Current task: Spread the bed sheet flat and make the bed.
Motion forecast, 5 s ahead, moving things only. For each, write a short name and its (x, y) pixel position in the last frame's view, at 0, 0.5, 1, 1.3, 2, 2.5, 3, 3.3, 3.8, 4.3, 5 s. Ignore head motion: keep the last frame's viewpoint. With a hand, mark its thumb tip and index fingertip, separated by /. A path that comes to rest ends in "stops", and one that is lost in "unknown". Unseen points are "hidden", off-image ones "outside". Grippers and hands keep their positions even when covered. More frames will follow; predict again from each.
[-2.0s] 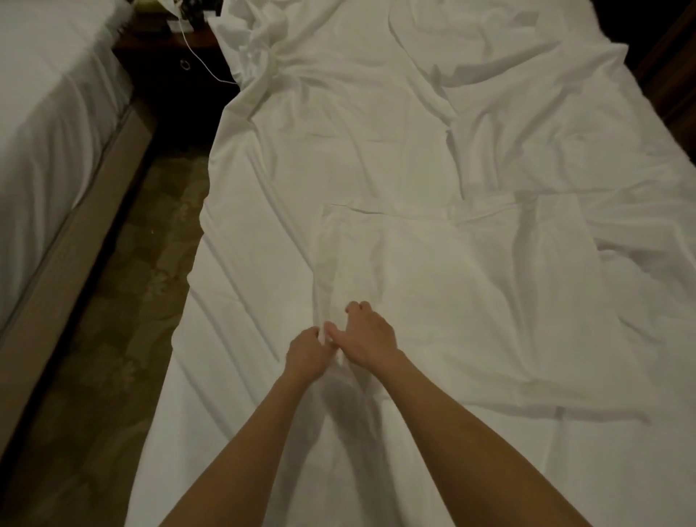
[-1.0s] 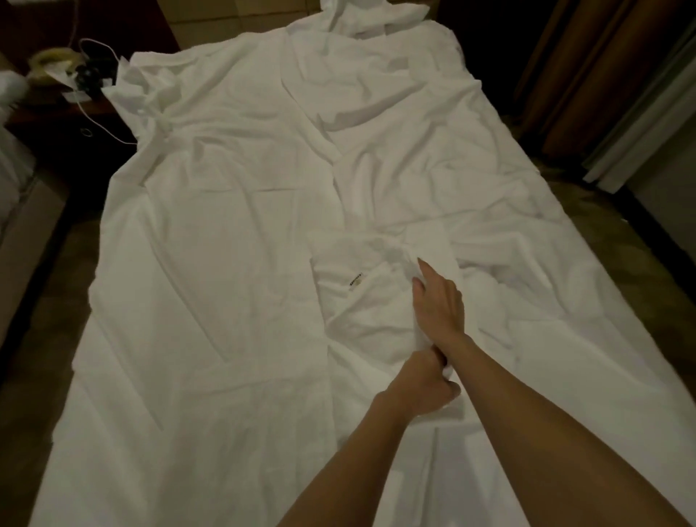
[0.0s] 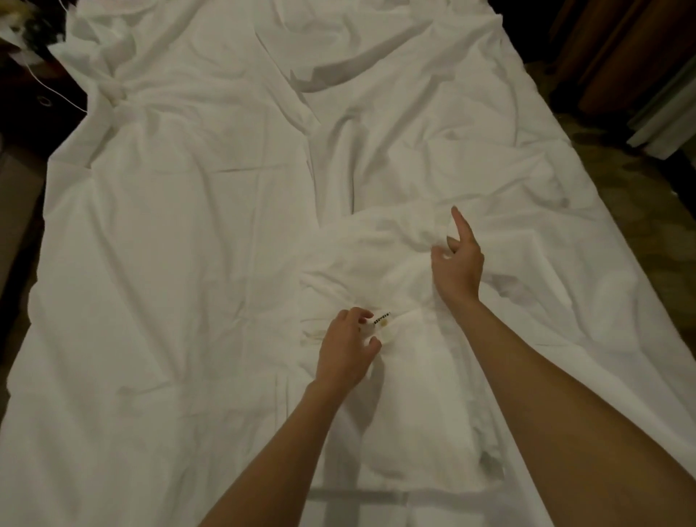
white towel with small label: (394, 337) (387, 341) (392, 342) (388, 343) (388, 342) (386, 344) (370, 348) (296, 381) outside outside outside
left hand: (375, 335)/(369, 313) (334, 327)/(335, 322) (323, 317)/(325, 321) (345, 338)/(340, 326) (350, 317)/(341, 327) (317, 330)/(298, 339) (299, 328)/(288, 318) (209, 352)/(208, 341) outside outside outside
right hand: (437, 248)/(455, 210) (438, 286)/(464, 271) (442, 318)/(451, 318) (439, 325)/(454, 328) (441, 359)/(452, 359) (447, 361)/(464, 360) (428, 348)/(431, 341) (374, 358)/(383, 393) outside outside (232, 524)/(265, 518)

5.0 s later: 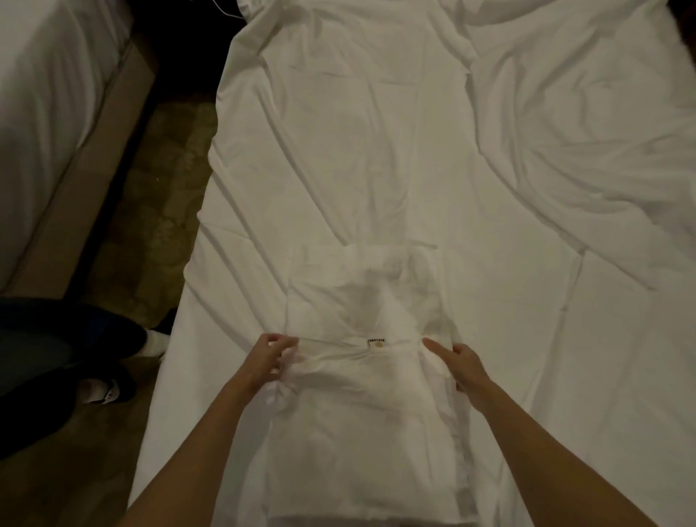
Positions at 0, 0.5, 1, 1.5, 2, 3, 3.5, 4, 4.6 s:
white towel with small label: (368, 369) (343, 354) (299, 356) (306, 355) (283, 342) stops
long white bed sheet: (587, 141) (587, 141) (587, 141) (587, 141) (587, 141) (582, 190) (576, 199) (586, 209) (556, 221)
left hand: (307, 341)/(289, 344) (280, 320)/(275, 317) (250, 345)/(224, 327) (262, 318)/(229, 287) (487, 349)/(468, 296) (546, 453)/(533, 452) (506, 486)/(506, 492) (552, 481)/(510, 471) (532, 426)/(522, 427)
right hand: (419, 341)/(430, 351) (382, 322)/(381, 326) (337, 326)/(355, 323) (352, 325)/(372, 296) (520, 375)/(533, 341) (618, 480)/(617, 460) (569, 446)/(557, 418) (621, 502)/(617, 471) outside/(632, 511)

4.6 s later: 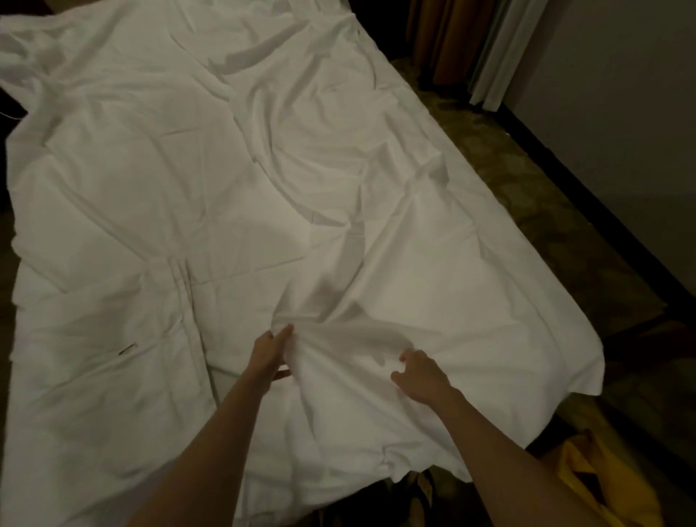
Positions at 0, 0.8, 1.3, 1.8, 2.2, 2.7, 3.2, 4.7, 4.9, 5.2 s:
long white bed sheet: (353, 190) (360, 198) (367, 214) (373, 200) (376, 211) (379, 227) (397, 218) (407, 216) (425, 211) (400, 178)
left hand: (295, 327)/(295, 332) (369, 444)/(368, 443) (430, 494)/(423, 486) (390, 462)/(339, 410) (367, 455)/(363, 425) (359, 484)/(346, 484) (378, 454)/(374, 448) unknown
right hand: (392, 372)/(401, 356) (397, 517)/(420, 442) (435, 499)/(439, 510) (455, 520)/(485, 445) (490, 483)/(496, 464) (402, 501)/(404, 453) (531, 446)/(543, 428) outside outside (655, 357)/(643, 337)

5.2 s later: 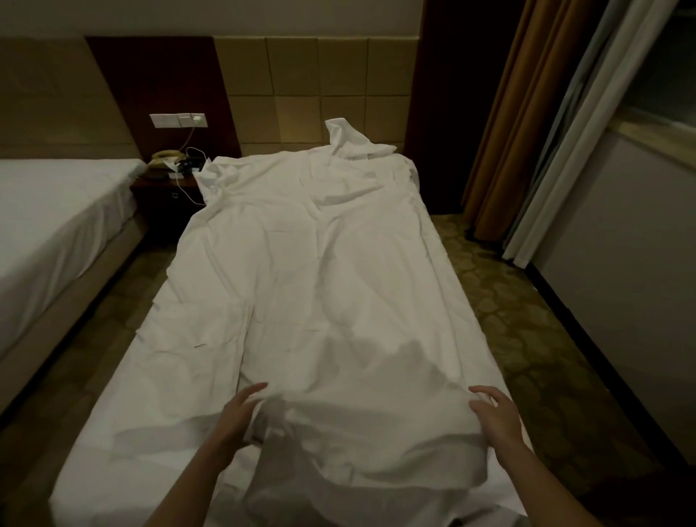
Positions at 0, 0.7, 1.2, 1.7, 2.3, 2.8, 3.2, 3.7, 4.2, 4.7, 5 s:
long white bed sheet: (375, 283) (367, 251) (372, 261) (371, 260) (375, 268) stops
left hand: (263, 398)/(268, 387) (286, 326)/(282, 328) (308, 364)/(287, 368) (298, 343)/(300, 346) (310, 408)/(290, 417) (318, 370)/(298, 379) (304, 369)/(302, 378) (330, 325)/(332, 329) (319, 352)/(294, 357) (300, 338)/(301, 341) (321, 366)/(304, 377)
right hand: (472, 405)/(468, 392) (446, 337)/(452, 336) (425, 357)/(449, 356) (449, 345)/(462, 348) (443, 404)/(463, 411) (434, 367)/(447, 375) (456, 386)/(469, 398) (393, 338)/(402, 321) (434, 361)/(463, 357) (456, 332)/(456, 339) (446, 360)/(465, 375)

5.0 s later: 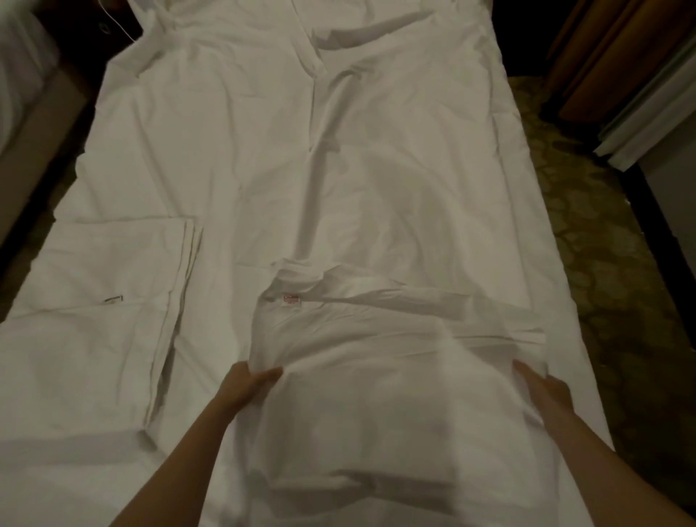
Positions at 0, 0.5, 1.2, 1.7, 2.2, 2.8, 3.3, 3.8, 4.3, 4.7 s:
long white bed sheet: (408, 185) (405, 219) (391, 274) (391, 275) (404, 229) (400, 199) (399, 188) (403, 164) (407, 144) (406, 143)
left hand: (291, 369)/(269, 367) (257, 428)/(249, 426) outside/(242, 521) outside/(227, 517) (240, 407)/(212, 396) (285, 302)/(286, 303) (300, 262)/(291, 276) (297, 260)/(297, 272) (289, 267)/(280, 282) (308, 188)/(309, 198)
right hand: (511, 361)/(536, 381) (517, 478)/(534, 479) outside outside (523, 434)/(546, 430) (523, 324)/(526, 338) (517, 289)/(523, 308) (526, 282)/(525, 306) (506, 228)/(520, 240) (503, 198)/(506, 213)

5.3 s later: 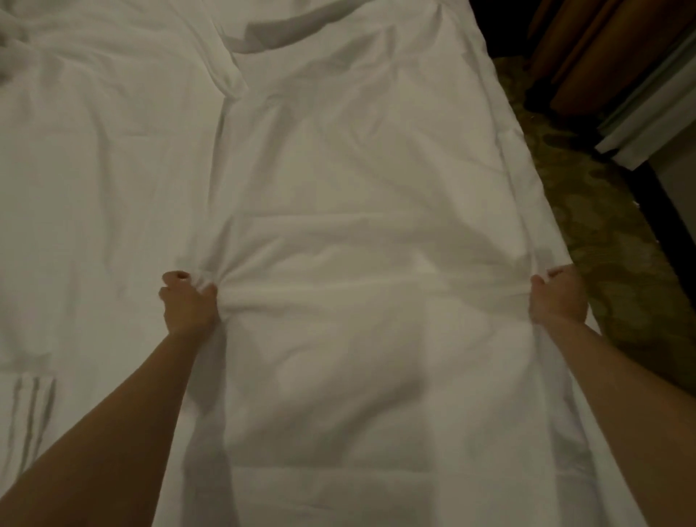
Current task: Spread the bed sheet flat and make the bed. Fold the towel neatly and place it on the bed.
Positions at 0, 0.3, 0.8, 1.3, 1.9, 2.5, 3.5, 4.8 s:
long white bed sheet: (370, 239) (364, 245) (347, 241) stops
left hand: (208, 284)/(185, 279) (314, 348)/(300, 310) outside/(341, 476) unknown
right hand: (541, 274)/(558, 270) (416, 332)/(424, 299) outside unknown

